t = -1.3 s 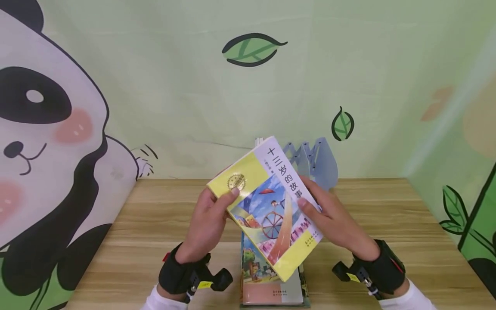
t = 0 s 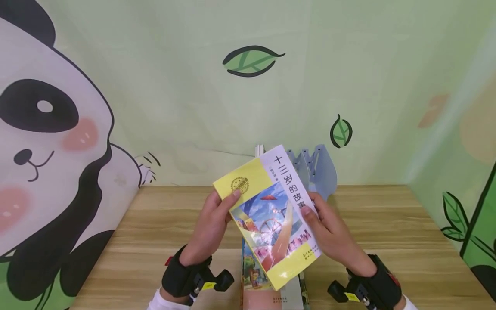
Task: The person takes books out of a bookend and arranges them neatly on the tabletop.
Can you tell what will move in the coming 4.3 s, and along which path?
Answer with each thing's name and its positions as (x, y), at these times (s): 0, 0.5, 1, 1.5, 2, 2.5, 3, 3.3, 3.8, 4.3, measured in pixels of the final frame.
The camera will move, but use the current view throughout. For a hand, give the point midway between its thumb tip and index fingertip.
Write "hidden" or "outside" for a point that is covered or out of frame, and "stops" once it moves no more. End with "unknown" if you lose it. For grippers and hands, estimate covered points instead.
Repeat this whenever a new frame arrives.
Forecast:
yellow and white paperback book: (270, 216) (274, 210) (272, 209) (273, 211) (276, 213) (277, 218) (277, 221) (277, 221) (274, 225) (274, 230)
left hand: (240, 183) (246, 188) (254, 205) (251, 206) (249, 204) (250, 206) (250, 207) (250, 208) (247, 210) (245, 214)
right hand: (292, 199) (298, 197) (297, 199) (297, 204) (297, 207) (296, 211) (295, 212) stops

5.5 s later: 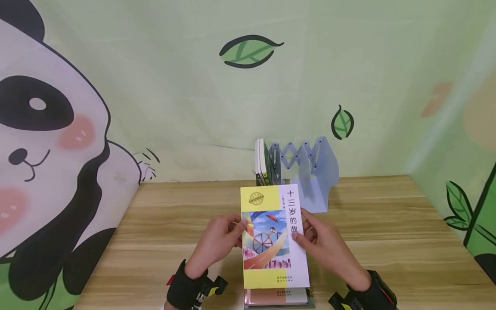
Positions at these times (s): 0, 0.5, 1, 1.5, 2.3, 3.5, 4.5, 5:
yellow and white paperback book: (274, 236) (272, 235) (273, 244) (273, 251) (273, 254) stops
left hand: (246, 218) (246, 219) (246, 227) (247, 236) (248, 238) (246, 236) (239, 199) (244, 199)
right hand: (288, 216) (288, 217) (285, 223) (284, 226) (282, 233) (283, 235) (288, 218) (292, 208)

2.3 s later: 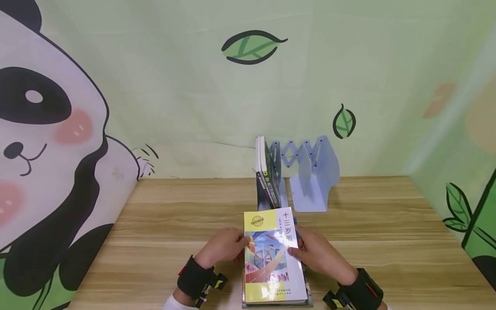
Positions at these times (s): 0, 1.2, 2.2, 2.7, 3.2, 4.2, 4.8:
left hand: (247, 237) (245, 235) (238, 197) (243, 197) (254, 186) (255, 149) (250, 148)
right hand: (281, 232) (283, 234) (288, 217) (292, 208) stops

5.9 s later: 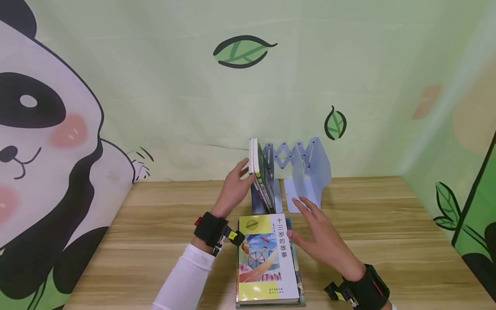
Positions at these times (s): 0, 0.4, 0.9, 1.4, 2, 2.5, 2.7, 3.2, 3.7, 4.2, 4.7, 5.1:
dark illustrated Sherlock Holmes book: (255, 176) (255, 176) (256, 175) (256, 173) (257, 171) (257, 172) (257, 174) (255, 174) (250, 172) (248, 176) (247, 176) (245, 173)
left hand: (248, 164) (249, 166) (251, 166) (252, 165) (257, 168) (255, 168) (255, 167) (253, 165) (248, 161) (244, 160) (244, 159) (242, 156)

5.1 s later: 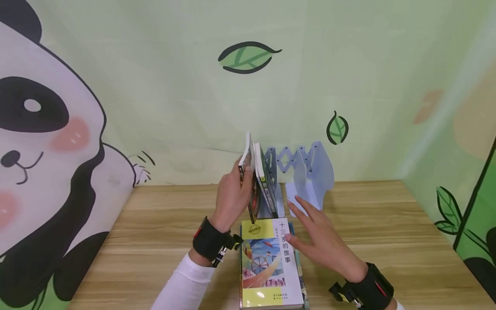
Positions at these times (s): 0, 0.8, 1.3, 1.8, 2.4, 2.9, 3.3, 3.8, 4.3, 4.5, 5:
dark illustrated Sherlock Holmes book: (249, 177) (246, 170) (244, 165) (239, 160) (241, 165) (247, 176) (253, 185) (259, 197) (260, 204) stops
left hand: (245, 160) (242, 155) (236, 154) (227, 154) (224, 157) (227, 165) (230, 169) (234, 172) (235, 176) stops
right hand: (282, 214) (284, 207) (286, 203) (286, 202) (284, 199) (286, 196) (288, 194) (288, 192) (286, 193) (288, 192) (290, 194)

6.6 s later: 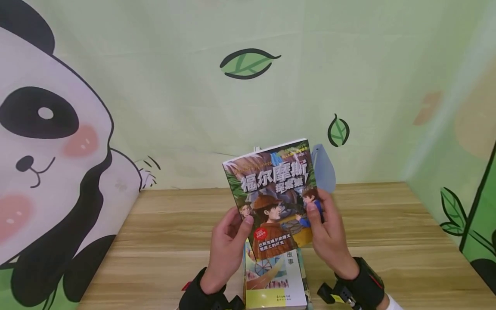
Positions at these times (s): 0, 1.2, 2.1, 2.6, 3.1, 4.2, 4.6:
dark illustrated Sherlock Holmes book: (271, 199) (274, 214) (274, 224) (274, 225) (273, 228) (273, 239) (272, 244)
left hand: (249, 206) (243, 211) (245, 217) (242, 217) (241, 217) (243, 226) (243, 229)
right hand: (300, 195) (296, 210) (296, 217) (295, 217) (293, 218) (291, 223) (289, 226)

